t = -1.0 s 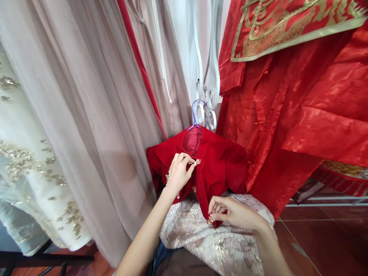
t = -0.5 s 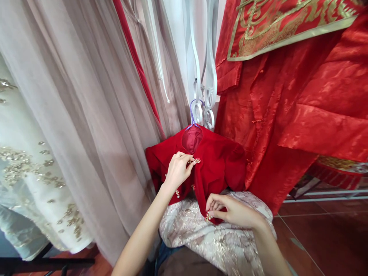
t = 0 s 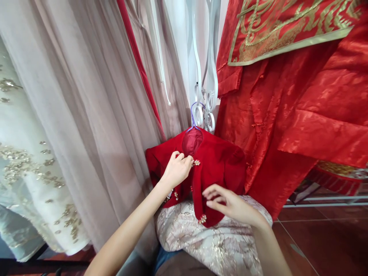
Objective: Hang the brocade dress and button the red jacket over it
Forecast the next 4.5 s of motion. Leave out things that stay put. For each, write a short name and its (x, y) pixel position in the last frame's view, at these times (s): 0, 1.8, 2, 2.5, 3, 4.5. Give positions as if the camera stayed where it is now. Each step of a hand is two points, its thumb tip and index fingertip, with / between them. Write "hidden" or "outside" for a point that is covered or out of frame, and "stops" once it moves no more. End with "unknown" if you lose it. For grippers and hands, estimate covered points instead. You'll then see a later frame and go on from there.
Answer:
red velvet jacket: (202, 167) hidden (196, 158) stops
pale pink brocade dress: (212, 234) (207, 213) (208, 214) (207, 212) (208, 218) (208, 212)
right hand: (206, 201)/(204, 196) (233, 145)/(231, 145) (230, 146)/(230, 144) (234, 144)/(233, 144) (254, 162)/(254, 162) (244, 140)/(244, 140)

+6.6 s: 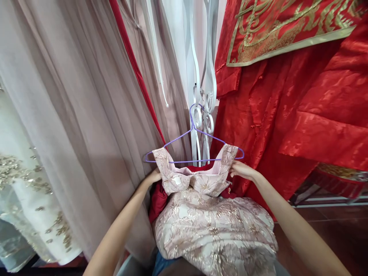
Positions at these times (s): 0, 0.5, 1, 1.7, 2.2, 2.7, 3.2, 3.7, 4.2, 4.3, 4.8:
red velvet jacket: (198, 168) (198, 168) (197, 160) (197, 152) (196, 151) (196, 151) (195, 151) (195, 157) (197, 160) (197, 161) (195, 167)
right hand: (225, 161)/(227, 169) (217, 177)/(217, 176) (230, 146)/(227, 146) (228, 137)/(230, 134) (225, 127)/(222, 129) (228, 137)/(227, 130) (248, 132)/(241, 130) (230, 163)/(225, 161) (209, 188)/(209, 175) (208, 179)/(214, 165) (201, 169)/(203, 166)

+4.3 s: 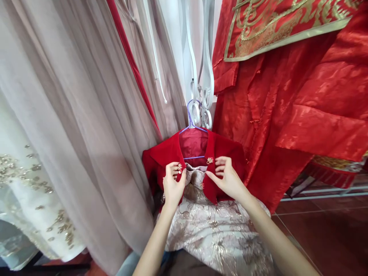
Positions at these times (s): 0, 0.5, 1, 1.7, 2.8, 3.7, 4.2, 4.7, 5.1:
red velvet jacket: (195, 157) (194, 163) stops
left hand: (185, 169)/(179, 164) (189, 165)/(186, 159) (190, 165)/(190, 163) (190, 164)/(192, 163) (190, 163)/(191, 164) stops
right hand: (207, 174)/(213, 161) (200, 165)/(202, 162) (197, 164)/(195, 162) (197, 162)/(195, 160) (196, 163)/(193, 160) (197, 162)/(194, 160) (198, 163)/(196, 160) stops

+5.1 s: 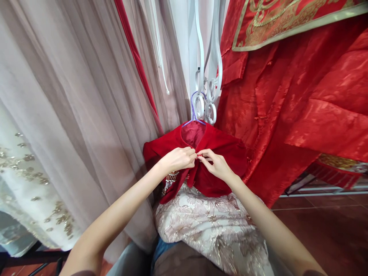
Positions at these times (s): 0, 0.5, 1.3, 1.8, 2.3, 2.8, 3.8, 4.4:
left hand: (193, 159)/(191, 160) (193, 158)/(194, 159) (187, 176)/(191, 175) (179, 178)/(173, 178) (173, 171)/(167, 171) (174, 171)/(173, 169) (169, 180)/(167, 183) (178, 192)/(176, 189)
right hand: (200, 160)/(197, 156) (199, 162)/(203, 154) (198, 181)/(203, 179) (193, 186)/(196, 184) (187, 182)/(182, 178) (178, 172)/(173, 169) (189, 180)/(187, 177) (184, 188)/(184, 186)

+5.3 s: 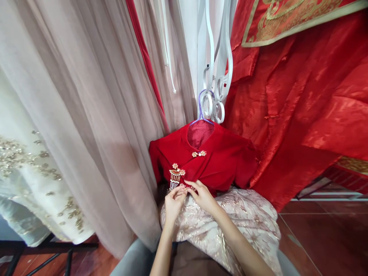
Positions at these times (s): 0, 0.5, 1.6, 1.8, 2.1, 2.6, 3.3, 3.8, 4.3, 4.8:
right hand: (189, 189)/(183, 181) (189, 188)/(183, 181) (201, 183)/(197, 184) (196, 186)/(193, 186) (194, 190)/(189, 188) (192, 192)/(189, 189) (191, 190)/(190, 190) stops

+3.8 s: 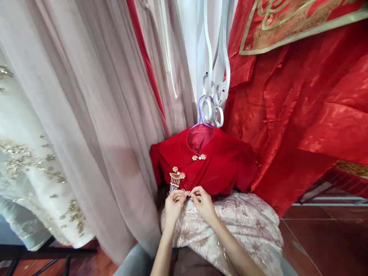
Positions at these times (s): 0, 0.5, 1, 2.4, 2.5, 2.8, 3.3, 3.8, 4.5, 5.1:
red velvet jacket: (202, 163) (202, 164) (202, 163) (203, 163) (203, 163) (203, 163) (204, 164) (204, 164) (206, 154) (204, 148)
left hand: (187, 195)/(184, 193) (186, 194)/(186, 193) (187, 195)/(185, 195) (182, 174)/(181, 172) (182, 175)/(179, 173) (189, 166)/(190, 162) (201, 159)/(200, 159) (195, 157)/(202, 158) (185, 158)/(186, 157) (173, 164)/(174, 153)
right hand: (192, 194)/(191, 194) (193, 194)/(192, 195) (193, 195)/(192, 196) (199, 204)/(197, 201) (201, 202)/(200, 201) (207, 199)/(206, 201) (208, 199)/(207, 201) (214, 198)/(215, 200) (266, 185)/(268, 187) (221, 171)/(231, 160)

